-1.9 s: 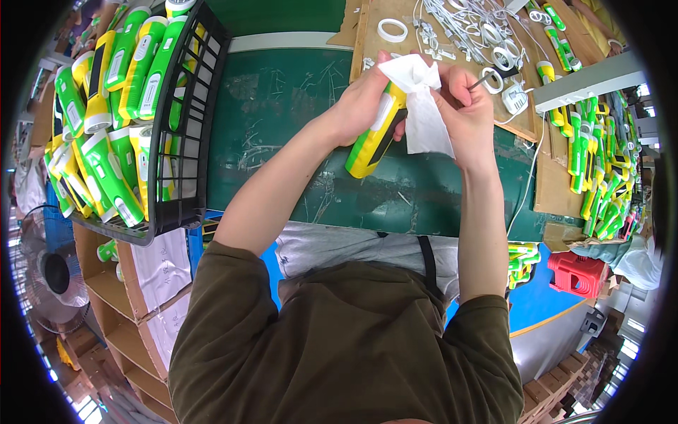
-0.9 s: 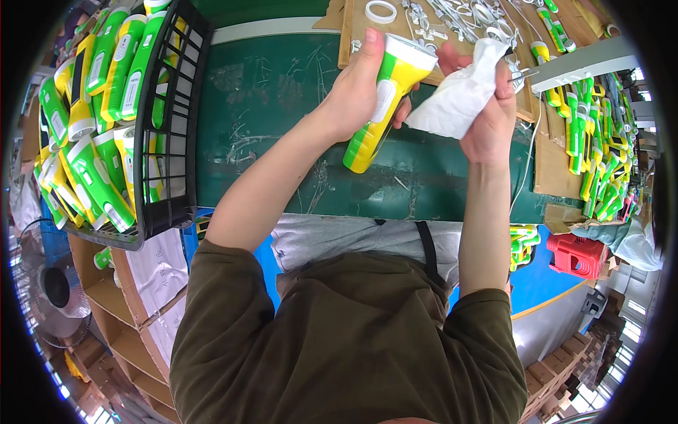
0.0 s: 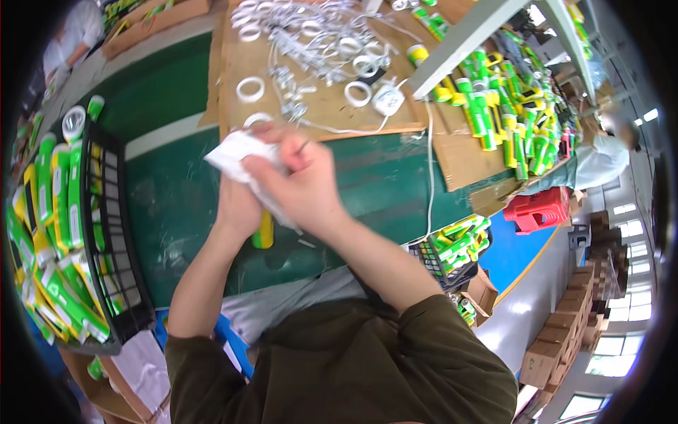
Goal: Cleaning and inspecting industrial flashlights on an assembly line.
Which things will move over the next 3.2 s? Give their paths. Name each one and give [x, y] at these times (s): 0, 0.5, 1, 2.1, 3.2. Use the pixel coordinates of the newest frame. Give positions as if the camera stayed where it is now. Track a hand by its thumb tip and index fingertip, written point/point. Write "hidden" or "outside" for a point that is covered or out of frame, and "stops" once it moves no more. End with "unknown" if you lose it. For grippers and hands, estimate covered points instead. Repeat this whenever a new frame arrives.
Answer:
green and yellow flashlight: [261, 212] [254, 208] [265, 180] [265, 187] [260, 182]
white tissue: [242, 164] [238, 151] [351, 165] [291, 153] [321, 150]
thin metal tool: [302, 147] hidden hidden [357, 124] [363, 103]
left hand: [250, 152]/[261, 131] [224, 146]/[241, 124] [228, 128]/[273, 118] [229, 129]/[277, 126] [242, 133]/[267, 123]
right hand: [253, 164]/[291, 166] [258, 141]/[292, 149] [350, 149]/[374, 147] [284, 155]/[332, 146] [322, 120]/[341, 123]

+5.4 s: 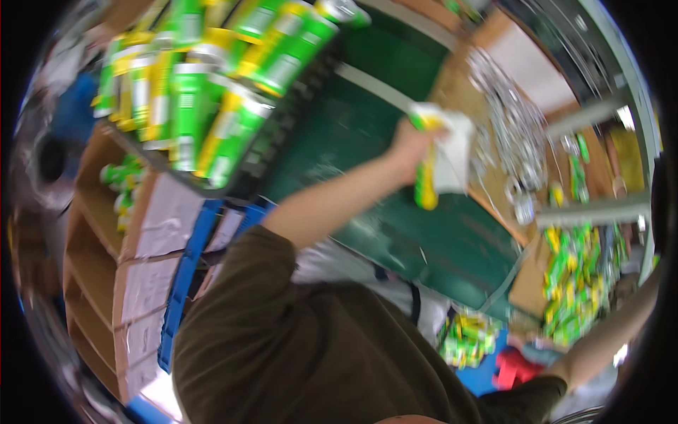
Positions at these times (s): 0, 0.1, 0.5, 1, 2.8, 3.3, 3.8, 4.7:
green and yellow flashlight: [426, 157] [423, 153] [439, 186] [435, 180] [428, 172] [430, 176] [430, 177] [441, 191]
white tissue: [452, 151] [449, 145] [464, 192] [460, 182] [456, 169] [457, 174] [459, 175] [468, 184]
clear plastic bottle with green cap: hidden [634, 232] [500, 211] [503, 186] hidden hidden hidden hidden
left hand: [449, 135]/[444, 123] [440, 127]/[434, 116] [464, 173]/[457, 154] [459, 167]/[457, 150] [448, 148]/[452, 142] [452, 153]/[454, 149] [453, 154]/[455, 150] [443, 134]/[467, 156]

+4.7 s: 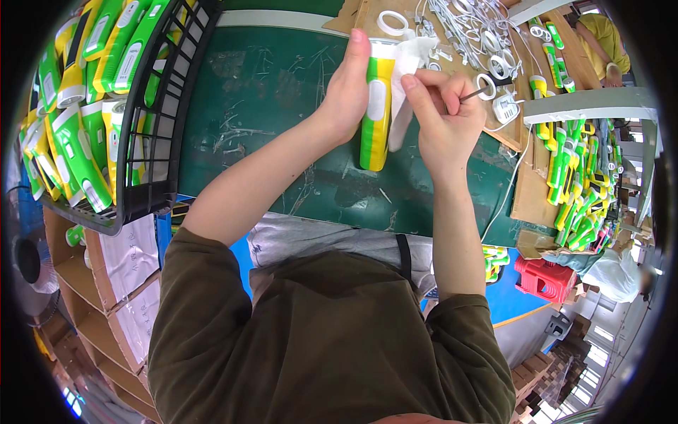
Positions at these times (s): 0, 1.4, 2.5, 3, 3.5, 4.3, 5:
green and yellow flashlight: [378, 106] [379, 119] [365, 115] [371, 105] [374, 106] [396, 95] [394, 98]
white tissue: [406, 85] [417, 93] [418, 151] stops
thin metal tool: [472, 94] [481, 68] hidden hidden hidden hidden hidden
white charging cable: [468, 112] [468, 112] [468, 112] [468, 112] [468, 112] [443, 98] [437, 95]
left hand: [349, 31]/[402, 51] [369, 31]/[421, 61] [351, 12]/[424, 65] [366, 29]/[391, 49] [366, 20]/[416, 56] [392, 60]/[408, 59] [391, 63]/[410, 74]
right hand: [407, 81]/[445, 106] [420, 73]/[454, 86] unknown

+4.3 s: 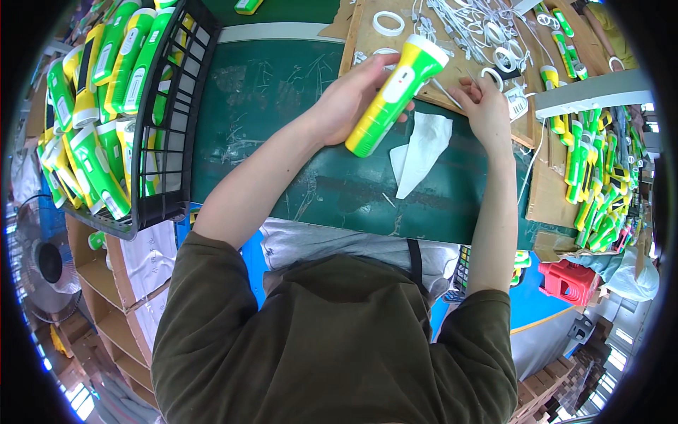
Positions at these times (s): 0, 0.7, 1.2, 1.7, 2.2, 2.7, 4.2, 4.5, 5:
green and yellow flashlight: [395, 98] [393, 101] [415, 94] [424, 96] [461, 69] [589, 157] hidden hidden hidden
thin metal tool: hidden hidden [492, 100] [490, 91] hidden hidden hidden [445, 133] hidden
white charging cable: [451, 98] [444, 94] [446, 96] [454, 107] [495, 121] [469, 109] stops
green and yellow flashlight: [249, 4] [249, 4] [249, 4] [249, 4] [249, 4] outside [399, 104] [398, 97] [374, 97]
left hand: [386, 62]/[406, 59] [386, 65]/[409, 75] [421, 60]/[433, 61] [445, 90]/[435, 66] [446, 41]/[453, 42] outside [415, 84]/[412, 75] [421, 80]/[411, 75] [356, 35]/[393, 62]
right hand: [461, 92]/[472, 84] [452, 94]/[461, 85] [452, 97]/[481, 118] [459, 107]/[477, 117] [457, 115]/[487, 89] [588, 165]/[589, 172] [430, 114]/[431, 114] [417, 122]/[426, 121] [394, 176]/[391, 163]

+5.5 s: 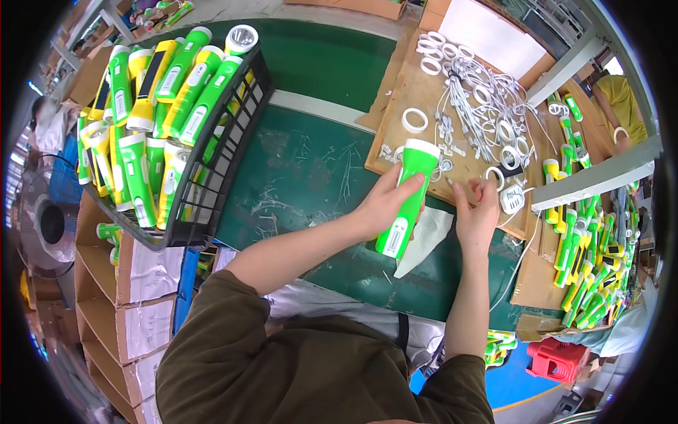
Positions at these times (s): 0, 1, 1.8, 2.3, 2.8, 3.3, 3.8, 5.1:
thin metal tool: hidden [484, 207] [472, 198] [481, 202] [493, 207] [503, 212] [500, 224] [470, 193]
white charging cable: [456, 188] [456, 201] [447, 203] [475, 182] [477, 189] [480, 195] [482, 201] [482, 201]
green and yellow flashlight: [407, 199] [414, 203] [415, 207] [402, 188] [437, 254] [436, 257] [429, 256] [425, 251]
left hand: [421, 175]/[424, 177] [407, 161]/[423, 184] [417, 173]/[421, 185] [396, 149]/[418, 174] [444, 240]/[441, 239] [431, 225]/[441, 265] [441, 242]/[440, 256] [446, 250]/[437, 238]
right hand: [452, 188]/[471, 193] [446, 195]/[468, 221] [439, 199]/[449, 210] [475, 190]/[482, 202] [454, 214]/[477, 223] [466, 251]/[481, 234] [456, 259]/[483, 237] [457, 181]/[429, 190]

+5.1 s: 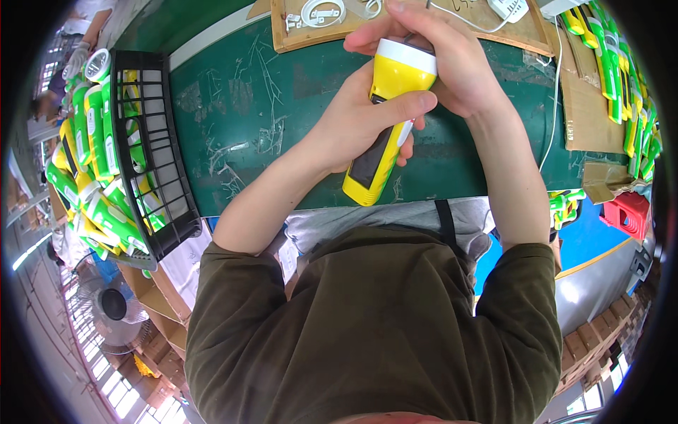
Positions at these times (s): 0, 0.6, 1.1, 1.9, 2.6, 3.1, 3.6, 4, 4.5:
thin metal tool: [428, 5] [501, 68] hidden hidden hidden hidden hidden hidden outside
green and yellow flashlight: [388, 120] [429, 44] [613, 89] hidden hidden hidden hidden hidden hidden
green and yellow flashlight: [96, 132] [96, 132] [96, 132] [100, 142] [95, 137] [90, 143] outside outside outside
green and yellow flashlight: [82, 125] [82, 125] [82, 125] [87, 138] [92, 147] [126, 63] outside outside outside
left hand: [435, 103]/[420, 89] [425, 46]/outside [105, 137]/[76, 147] [110, 131]/[83, 122] [110, 121]/[96, 143] [88, 114]/[82, 139] outside outside outside
right hand: outside/[364, 31] [425, 110]/[464, 97] [621, 80]/[617, 77] [604, 46]/[600, 32] [570, 44]/[581, 59] [560, 37]/[566, 47] outside outside outside

